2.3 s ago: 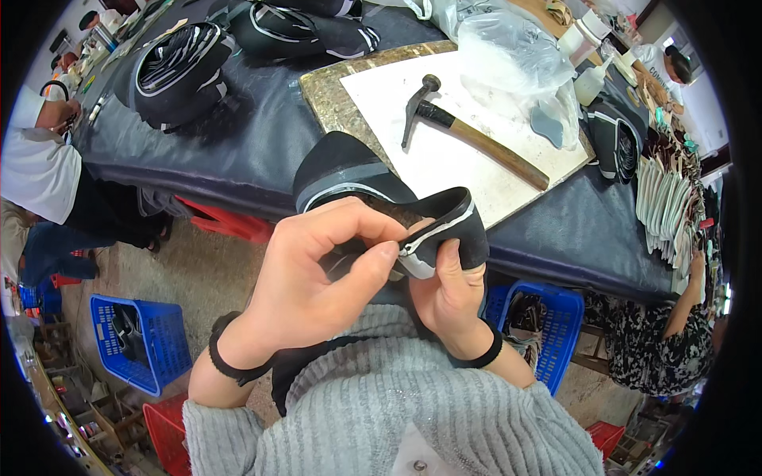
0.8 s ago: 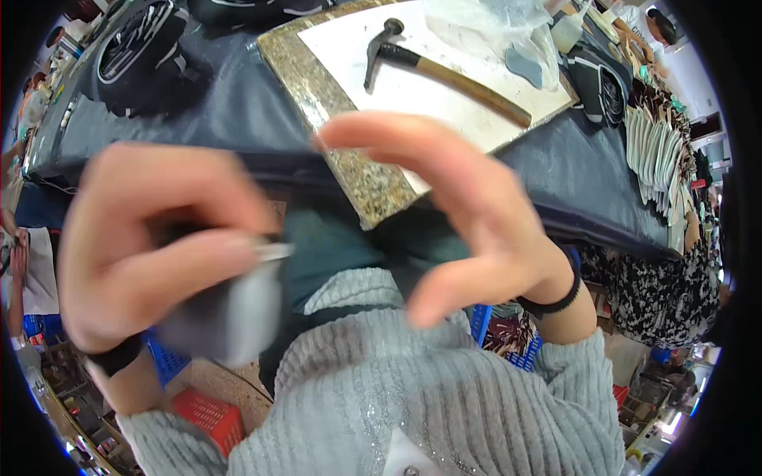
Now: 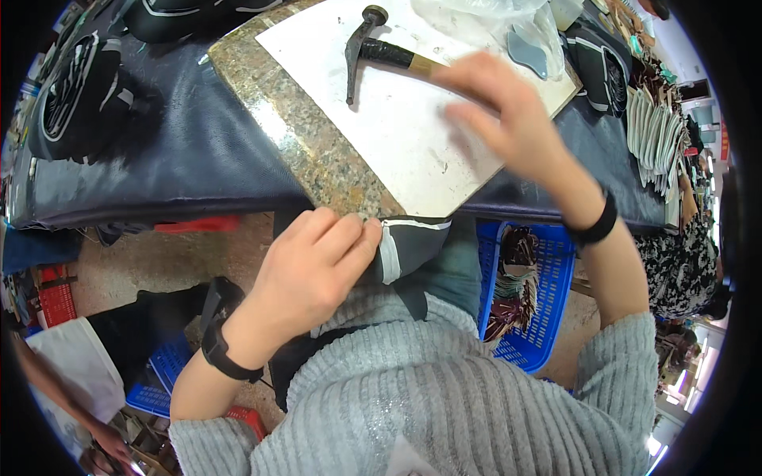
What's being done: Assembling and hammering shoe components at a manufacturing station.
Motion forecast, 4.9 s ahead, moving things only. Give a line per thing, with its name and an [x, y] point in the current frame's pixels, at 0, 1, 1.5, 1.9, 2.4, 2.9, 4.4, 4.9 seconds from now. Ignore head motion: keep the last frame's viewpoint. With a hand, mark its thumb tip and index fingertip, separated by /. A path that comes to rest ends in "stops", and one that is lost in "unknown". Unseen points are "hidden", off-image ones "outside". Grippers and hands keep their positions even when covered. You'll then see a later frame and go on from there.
hammer with wooden handle: [426, 67] [472, 228] [471, 225] [463, 95] [434, 114] stops
black shoe upper with gray trim: [399, 248] [401, 256] [394, 255] [330, 281] [105, 186] [318, 211] hidden [654, 224]
left hand: [355, 261]/[373, 224] [358, 271]/[370, 239] [356, 263]/[364, 232] [271, 251]/[242, 225] [283, 193]/[229, 142] [268, 171]/[255, 126] unknown
right hand: [452, 123]/[437, 97] [469, 244]/[496, 211] [458, 244]/[488, 210] [461, 115]/[477, 98] [240, 151]/[238, 82] [324, 161]/[326, 154] unknown

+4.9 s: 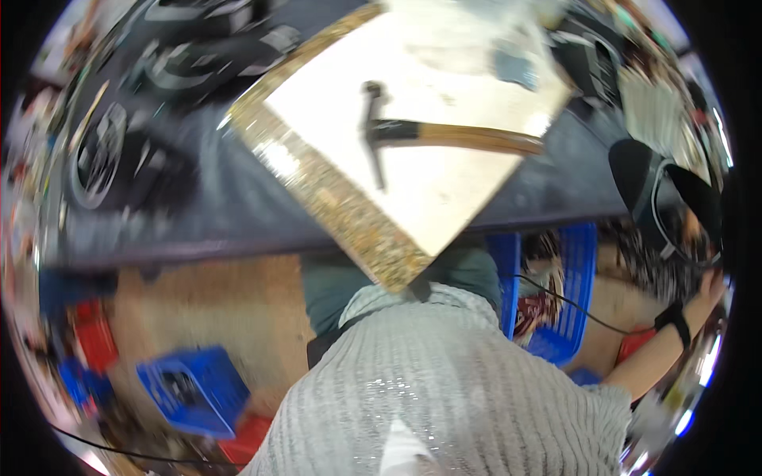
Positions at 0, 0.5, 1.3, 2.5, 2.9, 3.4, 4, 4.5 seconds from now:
black shoe upper with gray trim: [669, 202] hidden [620, 86] hidden hidden hidden hidden hidden
nested stack of black shoe uppers: [589, 62] [589, 62] [610, 82] [598, 58] stops
nested stack of black shoe uppers: [125, 161] [125, 161] [125, 161] [125, 161] [125, 161] [125, 161] [125, 161] [160, 115]
black shoe upper with gray trim: hidden hidden hidden hidden hidden hidden [286, 2] [423, 85]

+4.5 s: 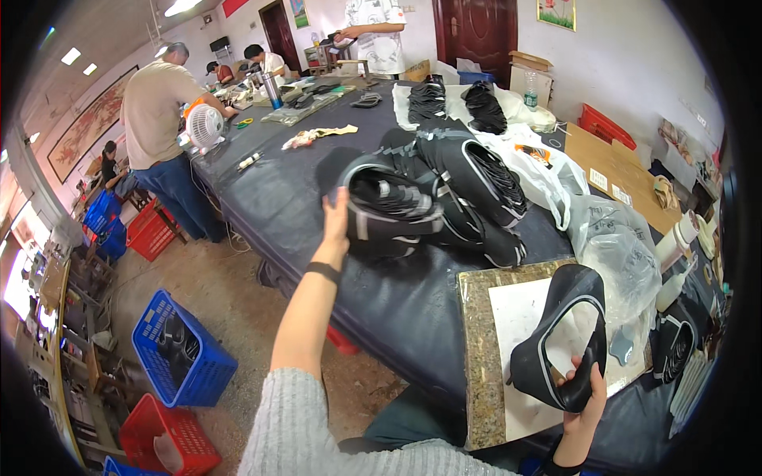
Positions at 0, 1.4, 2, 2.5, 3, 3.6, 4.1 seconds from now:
black shoe upper with gray trim: [562, 337] [578, 367] [584, 377] [578, 371] [559, 380] stops
left hand: [340, 187]/[331, 194] [521, 384]/[536, 379] [514, 379]/[525, 374] [528, 375]/[542, 371] [488, 392]/[500, 393] [490, 392]/[498, 393] [500, 397]/[511, 393]
right hand: [595, 363]/[588, 352] [558, 382]/[560, 369] [539, 391]/[547, 381] [538, 393]/[558, 371] [532, 403]/[533, 378] [525, 405]/[526, 385] [532, 403]/[534, 393]

